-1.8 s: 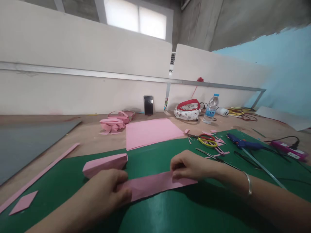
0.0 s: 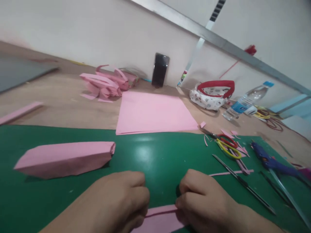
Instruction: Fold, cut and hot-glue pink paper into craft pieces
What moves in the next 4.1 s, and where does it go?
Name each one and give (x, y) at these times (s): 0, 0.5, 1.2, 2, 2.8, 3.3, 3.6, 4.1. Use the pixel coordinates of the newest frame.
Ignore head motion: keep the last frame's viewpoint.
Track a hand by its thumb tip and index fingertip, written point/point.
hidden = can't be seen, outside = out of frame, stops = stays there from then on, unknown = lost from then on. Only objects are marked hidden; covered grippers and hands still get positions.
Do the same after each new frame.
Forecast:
pink paper strip folded lengthwise: (159, 219) (161, 194) (161, 192) (162, 192) (165, 189) stops
right hand: (178, 206)/(183, 215) (185, 181)/(182, 188) (181, 184)/(183, 189) (186, 183)/(185, 184) (186, 178)/(194, 185) (188, 181)/(193, 188) (188, 184)/(193, 191) (181, 195)/(170, 185)

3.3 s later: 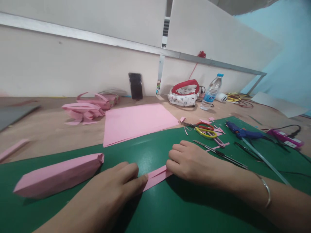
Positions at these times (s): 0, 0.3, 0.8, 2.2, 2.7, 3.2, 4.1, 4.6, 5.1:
pink paper strip folded lengthwise: (153, 178) (153, 178) (153, 179) (137, 188) (136, 189) (136, 187) (150, 185) (154, 187) (154, 187)
left hand: (130, 188)/(142, 193) (133, 188)/(140, 196) (132, 191)/(147, 188) (115, 195)/(118, 200) (100, 203)/(112, 202) unknown
right hand: (171, 165)/(177, 170) (172, 169)/(178, 173) (166, 178)/(156, 173) (165, 184)/(161, 179) (167, 184)/(161, 178) (168, 182)/(164, 182) (168, 175)/(169, 175) (177, 170)/(180, 177) (174, 177)/(181, 185)

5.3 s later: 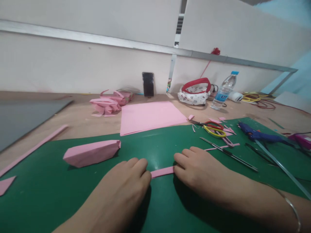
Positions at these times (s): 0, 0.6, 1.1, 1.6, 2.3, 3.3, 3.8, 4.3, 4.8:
pink paper strip folded lengthwise: (160, 172) (145, 178) (136, 178) (133, 171) (144, 178) (155, 181) (157, 184) (158, 186) (156, 187)
left hand: (137, 185)/(143, 193) (149, 184)/(159, 170) (151, 174)/(146, 185) (151, 163)/(142, 184) (160, 170)/(149, 189) (171, 178)/(157, 204) (175, 183)/(160, 211) (166, 188)/(156, 212) (160, 191)/(154, 215)
right hand: (180, 171)/(183, 177) (179, 176)/(171, 182) (180, 170)/(174, 174) (175, 175)/(169, 156) (171, 165)/(169, 168) (173, 165)/(173, 157) (169, 211)/(163, 179) (176, 164)/(179, 171) (180, 163)/(179, 172)

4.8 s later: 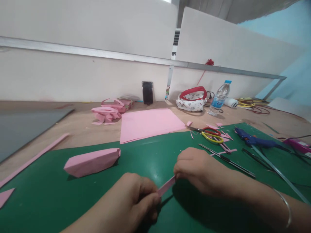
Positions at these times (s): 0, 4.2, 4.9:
pink paper strip folded lengthwise: (155, 195) (149, 202) (148, 203)
blue hot glue gun: (253, 140) (235, 193) (237, 194)
left hand: (159, 200)/(154, 226) (161, 206)/(181, 205) (159, 208)/(182, 206)
right hand: (178, 171)/(178, 179) (244, 223)/(258, 210) (243, 221)/(255, 211)

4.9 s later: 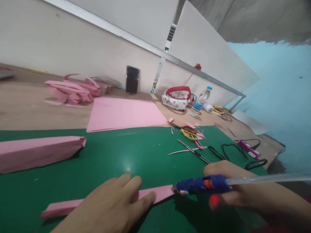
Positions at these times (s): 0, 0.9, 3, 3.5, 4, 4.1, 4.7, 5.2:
pink paper strip folded lengthwise: (114, 201) (113, 202) (109, 205) (117, 197) (153, 179) (159, 177) (159, 183) (158, 183)
blue hot glue gun: (204, 185) hidden (185, 194) (183, 176) (207, 137) (203, 149) (196, 194) (192, 195)
left hand: (127, 205)/(154, 200) (155, 186)/(151, 197) unknown

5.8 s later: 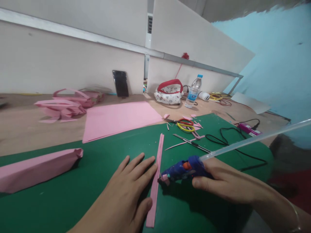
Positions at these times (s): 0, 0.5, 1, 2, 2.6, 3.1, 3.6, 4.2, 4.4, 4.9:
pink paper strip folded lengthwise: (156, 178) (156, 176) (157, 174) (154, 168) (151, 171) (151, 170) (151, 169) stops
blue hot glue gun: (185, 170) (183, 157) (182, 152) (180, 143) (180, 140) (181, 134) (182, 128) (195, 115) stops
left hand: (147, 196)/(160, 164) (150, 196)/(157, 193) (154, 202)/(152, 214) (154, 179)/(164, 168) (154, 164)/(161, 159) (157, 162)/(163, 160) (160, 151)/(166, 155) (164, 143)/(165, 146) (162, 144)/(168, 142) (161, 143)/(165, 146)
right hand: (191, 183)/(187, 183) (186, 168)/(185, 168) (186, 164)/(184, 164) (182, 155)/(186, 154) (182, 150)/(189, 152) (182, 142)/(189, 145) (182, 136)/(187, 139) (192, 123)/(199, 133) (192, 122)/(199, 135) (193, 119)/(195, 128)

